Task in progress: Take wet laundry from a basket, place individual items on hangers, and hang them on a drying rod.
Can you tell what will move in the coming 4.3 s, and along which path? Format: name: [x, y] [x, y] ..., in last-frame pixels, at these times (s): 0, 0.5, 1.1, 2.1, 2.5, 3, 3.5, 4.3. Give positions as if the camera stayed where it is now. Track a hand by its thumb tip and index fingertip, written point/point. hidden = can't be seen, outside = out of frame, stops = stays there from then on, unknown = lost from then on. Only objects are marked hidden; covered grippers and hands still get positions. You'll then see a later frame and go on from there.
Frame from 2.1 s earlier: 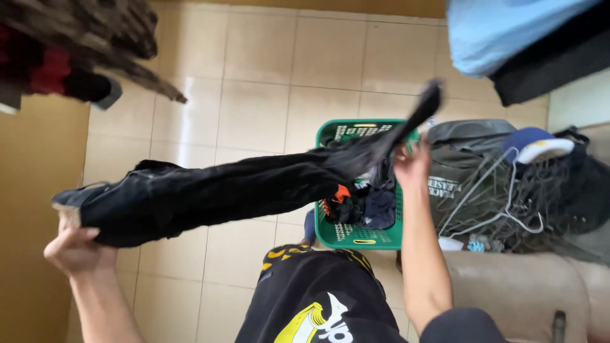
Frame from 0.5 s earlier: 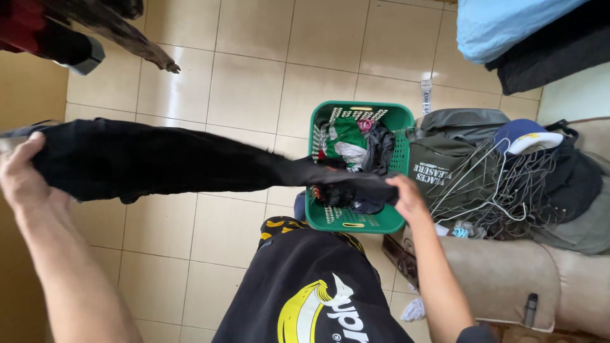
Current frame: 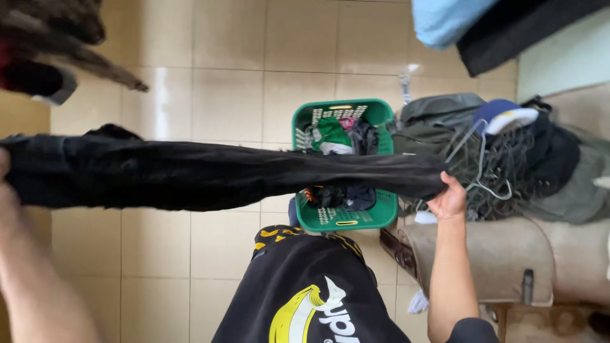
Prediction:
black jeans: [210, 176] [238, 163] [346, 183] [384, 197] [388, 197] [385, 199] [390, 199] [381, 192]
white wire hanger: [472, 167] [472, 167] [472, 167] [472, 167] [472, 167] [471, 177] [466, 197] [463, 208]
right hand: [445, 177]/[431, 164] [413, 190]/[423, 184] [369, 195]/[377, 182] [458, 199]/[449, 206] [436, 197]/[473, 202] [460, 204]/[463, 205] [461, 206]/[471, 203] [513, 212]/[502, 219]

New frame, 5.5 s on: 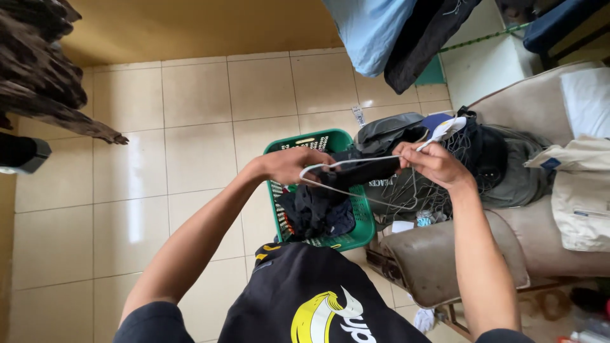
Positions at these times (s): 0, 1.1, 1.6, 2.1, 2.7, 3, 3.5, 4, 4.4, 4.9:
black jeans: [319, 191] [307, 210] [305, 210] [304, 210] [301, 208] [301, 205] [304, 199] [303, 202] stops
white wire hanger: [386, 176] [417, 192] [415, 189] [408, 189] [394, 185] [405, 185] [402, 184] [398, 178] [391, 172] [389, 174]
left hand: [319, 186]/[327, 177] [318, 193]/[326, 184] [317, 189]/[322, 183] [315, 186]/[320, 179] [313, 183]/[319, 176] [304, 179]/[316, 173] [306, 182]/[313, 173] [308, 183]/[310, 175] [308, 181]/[309, 172] [306, 181]/[307, 170]
right hand: [408, 154]/[403, 163] [420, 160]/[415, 160] [419, 156]/[412, 156] [414, 156]/[410, 156] [402, 154]/[398, 154] [418, 154]/[412, 155] [416, 153]/[410, 153] [409, 146]/[404, 146] [409, 141]/[405, 141] [404, 144]/[399, 144]

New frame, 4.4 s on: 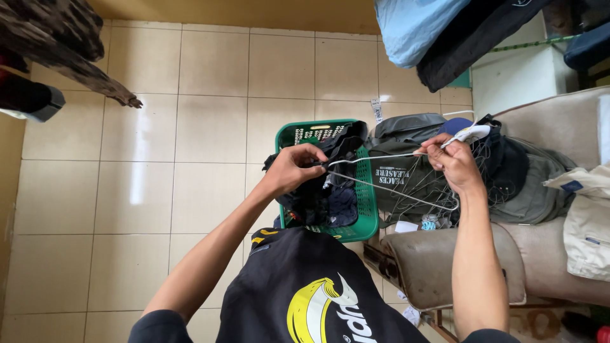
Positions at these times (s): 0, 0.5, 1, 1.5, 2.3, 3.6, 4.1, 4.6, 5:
black jeans: [310, 191] [308, 190] [315, 193] [313, 160] [312, 218] [340, 202] [339, 204] [334, 200] [338, 122]
white wire hanger: [405, 175] [403, 177] [376, 163] [362, 163] [309, 188] [356, 217] [350, 208] [346, 166] [357, 131]
left hand: [322, 171]/[324, 162] [320, 171]/[322, 160] [317, 175]/[323, 164] [329, 187]/[331, 171] [328, 149]/[312, 161] [300, 180]/[299, 180] [303, 184]/[303, 179] [290, 143]/[295, 124] [375, 147]/[364, 122]
right hand: [432, 147]/[427, 147] [425, 149]/[420, 148] [388, 135]/[384, 136] [352, 154]/[342, 163] [337, 225]/[327, 187] [407, 241]/[385, 214] [390, 227]/[376, 201] [371, 199]/[357, 200] [318, 184]/[328, 156]

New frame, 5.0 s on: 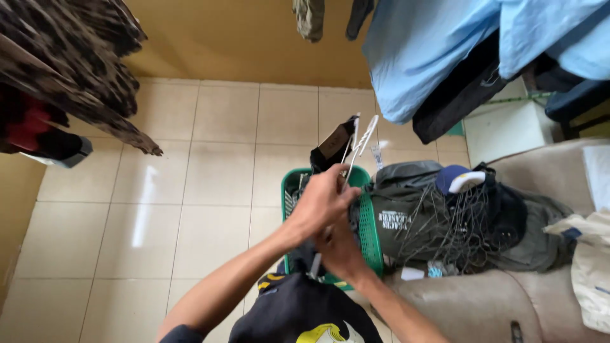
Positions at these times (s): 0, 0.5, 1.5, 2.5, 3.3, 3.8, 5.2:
black jeans: [329, 167] [313, 168] [281, 141] outside outside outside hidden
white wire hanger: [345, 176] [349, 133] [269, 38] outside outside outside hidden
black and orange shirt: [294, 239] [294, 239] hidden hidden hidden hidden [284, 262]
left hand: [360, 192]/[350, 169] [324, 125]/[332, 126] outside outside outside [258, 115]/[254, 109] [285, 264]/[280, 257]
right hand: [311, 227]/[319, 199] [404, 156]/[422, 125] [305, 113]/[301, 96] outside outside [268, 114]/[273, 107] [298, 273]/[301, 270]

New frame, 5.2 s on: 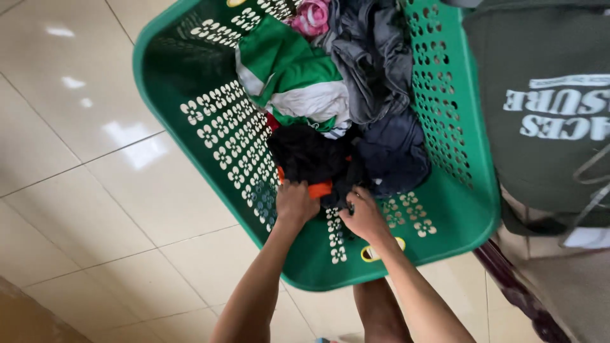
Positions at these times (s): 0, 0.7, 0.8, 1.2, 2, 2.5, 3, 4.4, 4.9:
black and orange shirt: [315, 167] outside outside [450, 335] [237, 333] [364, 287] [393, 224] [429, 216] [452, 235]
left hand: [316, 196]/[304, 185] outside outside outside/[247, 306] outside [293, 256]/[287, 243] [395, 323]/[368, 301] [487, 270]/[463, 210] [602, 251]/[580, 176]
right hand: [345, 207]/[350, 198] outside outside outside outside outside [446, 271]/[443, 243] outside outside

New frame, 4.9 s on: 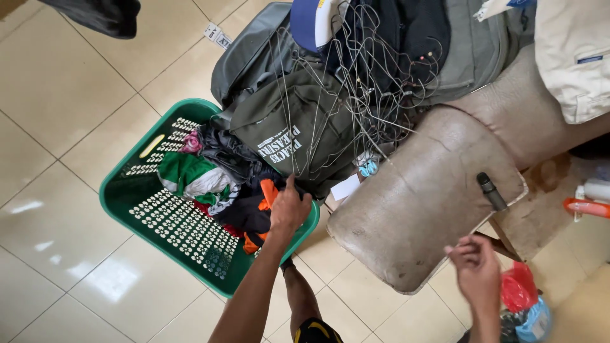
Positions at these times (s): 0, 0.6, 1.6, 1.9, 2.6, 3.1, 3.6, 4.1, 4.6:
black and orange shirt: [257, 214] [240, 230] outside outside outside outside outside outside outside
thin grey wire hanger: [405, 195] [316, 260] [48, 316] outside [62, 262] outside outside outside outside
left hand: [307, 195]/[292, 174] [256, 250]/[261, 263] outside unknown
right hand: [445, 248]/[457, 240] [326, 250]/[310, 230] [79, 314]/[77, 303] [26, 338]/[8, 342] [93, 255]/[116, 249] outside/[2, 301] outside outside outside

